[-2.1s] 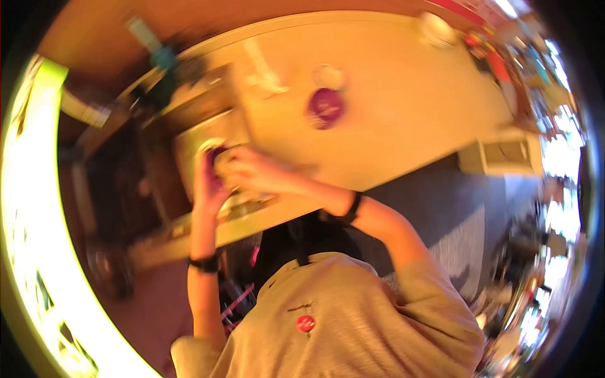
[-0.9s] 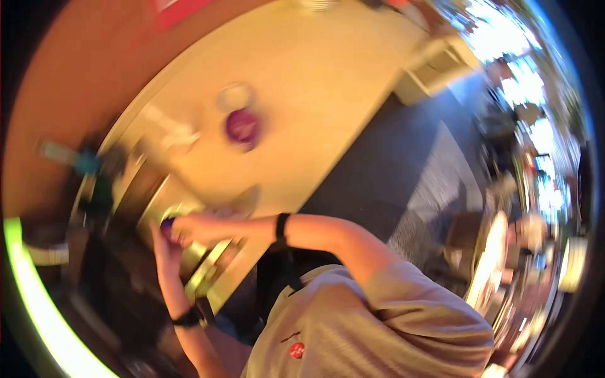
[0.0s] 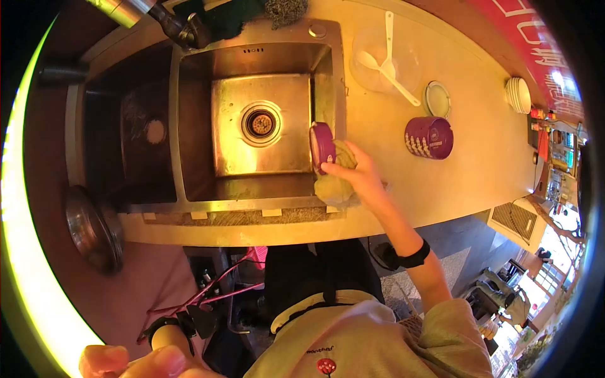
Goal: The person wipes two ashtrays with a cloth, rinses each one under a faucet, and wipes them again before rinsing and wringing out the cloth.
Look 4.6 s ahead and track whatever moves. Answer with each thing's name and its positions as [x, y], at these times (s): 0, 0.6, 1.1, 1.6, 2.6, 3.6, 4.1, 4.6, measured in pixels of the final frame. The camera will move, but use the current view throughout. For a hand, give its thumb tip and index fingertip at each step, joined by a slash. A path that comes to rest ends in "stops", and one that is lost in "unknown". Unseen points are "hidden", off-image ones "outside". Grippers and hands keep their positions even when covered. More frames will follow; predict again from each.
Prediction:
purple ashtray: [321, 147] [298, 155] [292, 154] [295, 167] [250, 176] [268, 175] [274, 167] [274, 154]
beige cloth: [337, 178] [323, 188] [299, 167] [323, 210] [342, 177] [351, 169] [289, 202] [317, 199]
right hand: [325, 165]/[332, 143] [303, 188]/[304, 162] [299, 182]/[299, 168] [304, 185]/[307, 178] [367, 151]/[368, 147] [365, 163]/[344, 108] [282, 205]/[270, 193] [290, 175]/[290, 164]

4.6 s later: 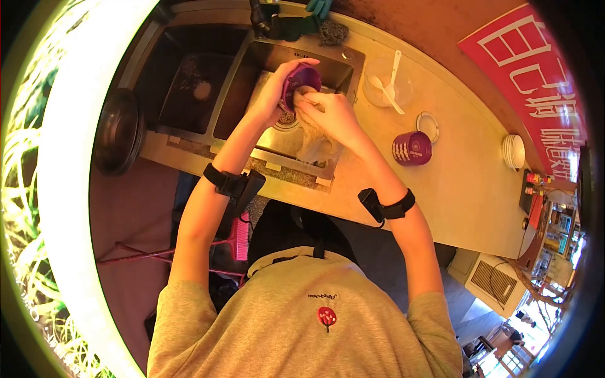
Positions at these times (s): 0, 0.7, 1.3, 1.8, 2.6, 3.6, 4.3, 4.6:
purple ashtray: [301, 87] [287, 95] [291, 105] [291, 107] [294, 103] [274, 90] [285, 97] [282, 114]
beige cloth: [315, 130] [314, 112] [313, 112] [312, 90] [317, 118] [302, 96] [291, 114] [293, 98]
left hand: [294, 63]/[316, 65] [272, 63]/[303, 65] [308, 101]/[309, 78] [290, 99]/[298, 82] [287, 88]/[285, 83] [293, 88]/[300, 83] [303, 108]/[308, 105] [319, 107]/[324, 93]
right hand: [304, 105]/[305, 105] [317, 94]/[319, 83] [322, 84]/[324, 82] [308, 98]/[323, 79] [310, 95]/[328, 90] [301, 107]/[306, 98] [294, 128]/[292, 115] [295, 106]/[298, 96]

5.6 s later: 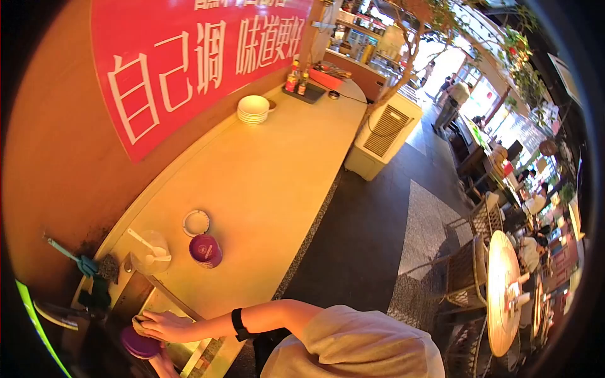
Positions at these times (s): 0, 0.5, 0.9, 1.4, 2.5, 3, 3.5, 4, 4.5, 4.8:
purple ashtray: [140, 342] [135, 340] [137, 338] [139, 336] [159, 344] [152, 339] [137, 356] [142, 351] [141, 354] [144, 344]
beige cloth: [142, 324] [139, 344] [169, 324] [164, 324] [173, 335] [164, 333] [164, 318] [191, 311] [186, 307] [186, 307]
left hand: [137, 332]/[138, 324] [140, 340]/[138, 335] [138, 338]/[135, 334] [129, 337]/[133, 325] [144, 337]/[144, 327] [142, 333]/[140, 324] [120, 355]/[123, 336] [135, 351]/[133, 342] [142, 350]/[146, 346] [141, 347]/[140, 340]
right hand: [150, 333]/[147, 327] [150, 352]/[148, 346] [151, 348]/[149, 341] [145, 335]/[140, 331] [158, 336]/[158, 333] [160, 334]/[159, 330] [145, 300]/[145, 295] [183, 300]/[179, 290] [140, 349]/[128, 337] [135, 344]/[129, 333]

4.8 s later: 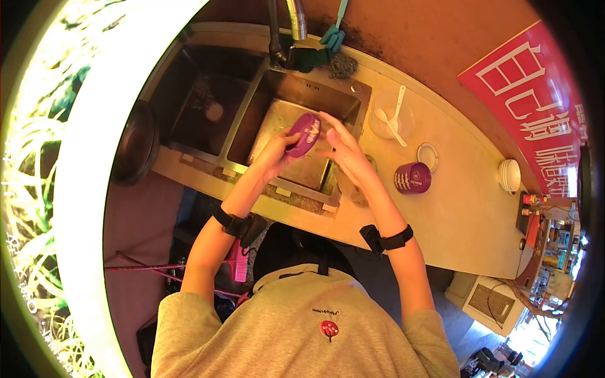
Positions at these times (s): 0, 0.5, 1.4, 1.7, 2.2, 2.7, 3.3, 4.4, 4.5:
purple ashtray: [303, 135] [310, 117] [290, 76] [294, 60] [295, 56] [295, 58] [281, 70] [294, 90] [293, 88]
left hand: [299, 132]/[306, 128] [281, 69]/[282, 82] [276, 74]/[280, 72] [280, 58]/[284, 58] [281, 56]/[284, 57] [281, 56]/[282, 59] [282, 70]/[271, 64] [294, 85]/[289, 82] [286, 80]/[287, 79]
right hand: [323, 134]/[322, 118] [320, 112]/[318, 108] [287, 59]/[289, 56] [290, 62]/[295, 60] [285, 74]/[288, 75] [288, 64]/[289, 69] [300, 44]/[295, 49] [301, 78]/[298, 77] [303, 78]/[299, 75]

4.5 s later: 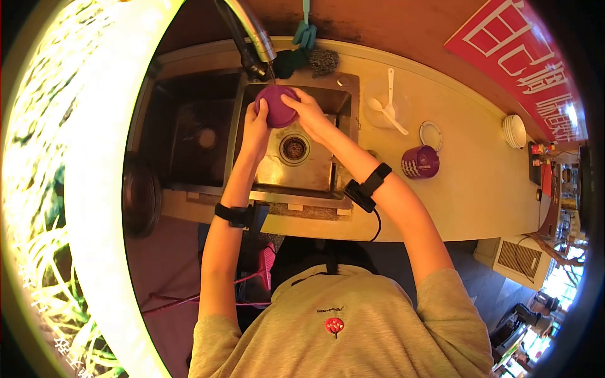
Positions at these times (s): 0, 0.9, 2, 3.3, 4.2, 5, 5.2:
purple ashtray: [276, 106] [278, 110] [270, 107] [279, 112] [273, 107] [284, 112] [284, 121]
left hand: [267, 100]/[268, 97] [264, 95]/[271, 97] [253, 92]/[281, 93] [263, 120]/[270, 94] [257, 88]/[271, 86] [255, 75]/[270, 60] [264, 74]/[278, 58]
right hand: [284, 94]/[279, 90] [276, 89]/[272, 90] [265, 122]/[268, 102] [284, 101]/[282, 98] [270, 99]/[269, 91] [278, 97]/[276, 99] [275, 132]/[287, 109]

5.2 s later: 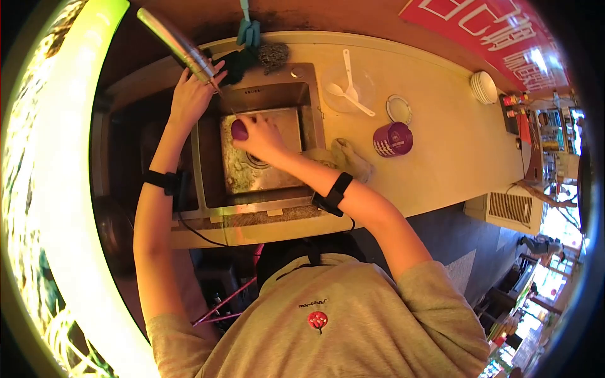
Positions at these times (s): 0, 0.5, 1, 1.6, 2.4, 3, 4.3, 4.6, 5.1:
purple ashtray: [242, 130] [249, 140] [266, 161] [241, 162] [287, 162] [288, 178] [404, 138] stops
left hand: [210, 86]/[222, 67] [208, 90]/[219, 70] [259, 163]/[266, 144] [238, 171]/[238, 172] [236, 174]/[242, 172] [304, 187]/[279, 157] [274, 176]/[270, 169] stops
right hand: [235, 145]/[242, 117] [249, 162]/[241, 131] [252, 159]/[254, 159] [279, 182]/[280, 146] [313, 143]/[275, 167] [305, 149]/[273, 179] [401, 154]/[411, 121] [402, 152]/[409, 119] [405, 157]/[405, 124]

